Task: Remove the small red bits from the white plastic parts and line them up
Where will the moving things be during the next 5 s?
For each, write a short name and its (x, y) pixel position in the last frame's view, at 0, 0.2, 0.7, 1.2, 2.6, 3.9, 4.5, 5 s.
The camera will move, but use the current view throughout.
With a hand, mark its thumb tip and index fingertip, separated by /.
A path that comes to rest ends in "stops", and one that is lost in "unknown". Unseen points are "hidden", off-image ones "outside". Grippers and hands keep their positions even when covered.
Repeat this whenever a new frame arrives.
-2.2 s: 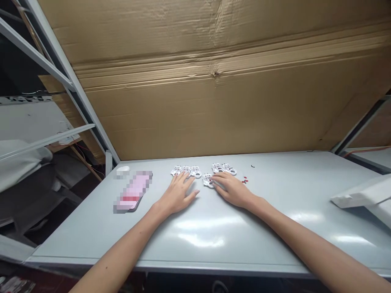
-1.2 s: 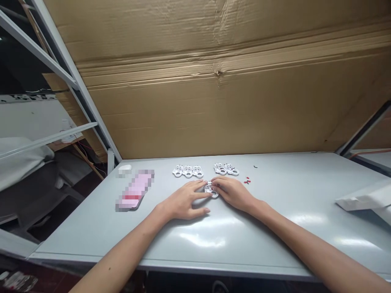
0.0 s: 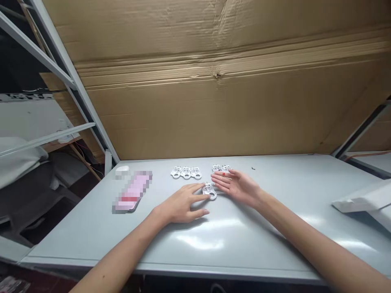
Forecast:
white plastic ring part: (210, 191) (209, 191) (210, 191) (210, 191) (206, 173) (202, 172) stops
white plastic ring part: (217, 168) (217, 168) (217, 168) (217, 168) (217, 168) (217, 169) (215, 177) (205, 191)
left hand: (207, 215)/(212, 200) (207, 214)/(212, 199) (207, 214)/(213, 198) (208, 213)/(213, 201) (187, 184)/(182, 174) (190, 186)/(187, 175) (205, 204)/(205, 195) (200, 197)/(201, 184)
right hand: (226, 172)/(219, 172) (222, 174)/(216, 173) (231, 168)/(226, 170) (240, 180)/(240, 183) (203, 190)/(201, 177) (219, 187)/(216, 182) (218, 184)/(212, 178) (208, 199)/(202, 188)

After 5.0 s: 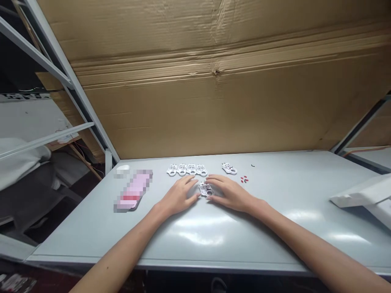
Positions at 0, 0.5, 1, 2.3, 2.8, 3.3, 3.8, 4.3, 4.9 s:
small red bits: hidden hidden (218, 172) hidden (224, 170) (227, 180) hidden hidden hidden
left hand: (200, 194)/(201, 182) (205, 196)/(205, 183) (204, 198)/(206, 185) (204, 198)/(205, 188) (204, 199)/(206, 189) (205, 198)/(206, 189) (204, 200)/(207, 187) (208, 211)/(213, 199) (192, 187)/(189, 174)
right hand: (208, 196)/(202, 185) (211, 188)/(205, 191) (219, 173)/(217, 172) (219, 188)/(218, 192) (216, 179)/(215, 175) (224, 171)/(220, 171) (230, 169)/(224, 165) (239, 180)/(228, 174) (215, 198)/(205, 192)

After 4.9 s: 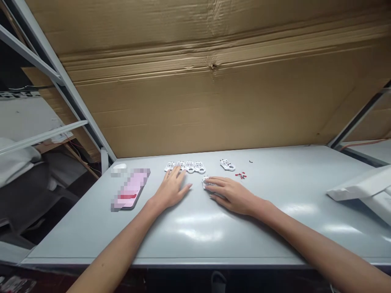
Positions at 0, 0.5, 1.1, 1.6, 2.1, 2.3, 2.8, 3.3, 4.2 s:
white plastic ring part: (206, 183) (211, 169) (207, 167) stops
white plastic ring part: (227, 165) (227, 165) (227, 165) (227, 165) (224, 165) (225, 166) (201, 187) stops
left hand: (190, 185)/(187, 172) (183, 178)/(179, 169) (185, 180)/(183, 171) (192, 184)/(193, 173) (189, 182)/(191, 174) (188, 180)/(189, 173) (196, 192)/(195, 178) (200, 193)/(199, 182) (199, 193)/(199, 183)
right hand: (213, 195)/(203, 190) (211, 179)/(209, 175) (206, 175)/(201, 171) (197, 184)/(194, 172) (226, 167)/(219, 161) (228, 168)/(220, 161) (202, 193)/(197, 185) (205, 186)/(200, 189) (213, 169)/(211, 167)

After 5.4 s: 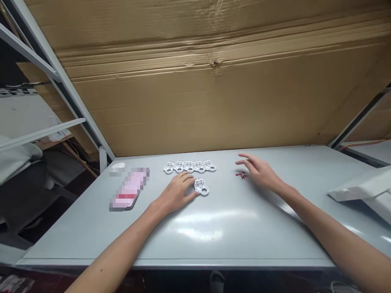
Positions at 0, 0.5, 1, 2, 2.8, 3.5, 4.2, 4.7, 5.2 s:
white plastic ring part: (202, 187) (201, 187) (207, 187) (217, 163) (216, 162) (217, 162) (222, 162) (225, 164) (225, 164)
left hand: (199, 193)/(199, 183) (197, 192)/(197, 186) (193, 187)/(195, 177) (183, 179)/(182, 171) (184, 180)/(182, 171) (185, 178)/(180, 167) (189, 179)/(185, 168) (199, 195)/(200, 182) (201, 196)/(203, 186)
right hand: (242, 162)/(236, 157) (240, 167)/(232, 165) (214, 195)/(204, 193) (220, 168)/(214, 169) (208, 178)/(206, 166) (205, 183)/(202, 170) (210, 182)/(208, 170) (209, 202)/(204, 186) (211, 198)/(205, 185)

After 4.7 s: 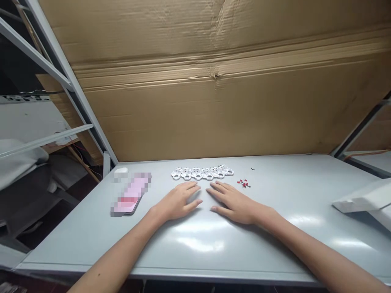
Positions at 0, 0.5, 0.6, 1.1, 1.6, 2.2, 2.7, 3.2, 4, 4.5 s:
white plastic ring part: (177, 173) (177, 173) (177, 173) (177, 173) (177, 173) (176, 175) (177, 177) (198, 193) stops
small red bit: hidden hidden hidden hidden hidden hidden hidden hidden (228, 176) (219, 183)
left hand: (201, 202)/(202, 189) (203, 204)/(205, 193) (203, 204)/(205, 192) (200, 203)/(200, 193) (200, 202)/(200, 194) (177, 182)/(177, 179) (179, 180)/(179, 171) (204, 200)/(203, 185) (201, 200)/(202, 186) (199, 200)/(202, 188)
right hand: (211, 210)/(206, 193) (213, 206)/(207, 193) (213, 205)/(207, 193) (212, 205)/(206, 194) (212, 205)/(207, 194) (213, 205)/(208, 198) (240, 180)/(238, 180) (241, 178)/(239, 181) (230, 177)/(228, 181) (218, 180)/(216, 181)

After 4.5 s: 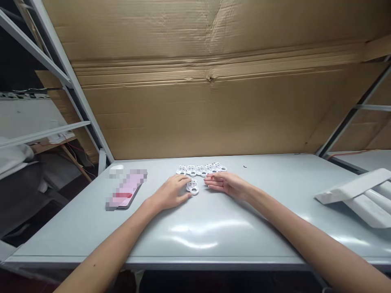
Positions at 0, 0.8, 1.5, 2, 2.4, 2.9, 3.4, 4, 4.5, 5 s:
white plastic ring part: (193, 187) (200, 186) (201, 187) (197, 188) (192, 188) (170, 178) (170, 171) stops
white plastic ring part: (182, 170) (182, 170) (182, 170) (182, 170) (182, 170) (182, 170) (182, 170) (182, 170) (183, 176) (184, 181)
left hand: (192, 194)/(196, 183) (198, 207)/(203, 189) (199, 206)/(204, 194) (198, 196)/(197, 186) (196, 194)/(194, 187) (170, 182)/(172, 178) (175, 180)/(173, 178) (183, 182)/(180, 171) (189, 186)/(191, 185) (186, 186)/(187, 177)
right hand: (211, 175)/(209, 176) (208, 173)/(206, 178) (205, 185)/(200, 187) (203, 189)/(196, 189) (201, 192)/(193, 189) (203, 190)/(200, 192) (203, 187)/(200, 192) (202, 199)/(199, 195) (236, 174)/(237, 180) (235, 175)/(235, 179)

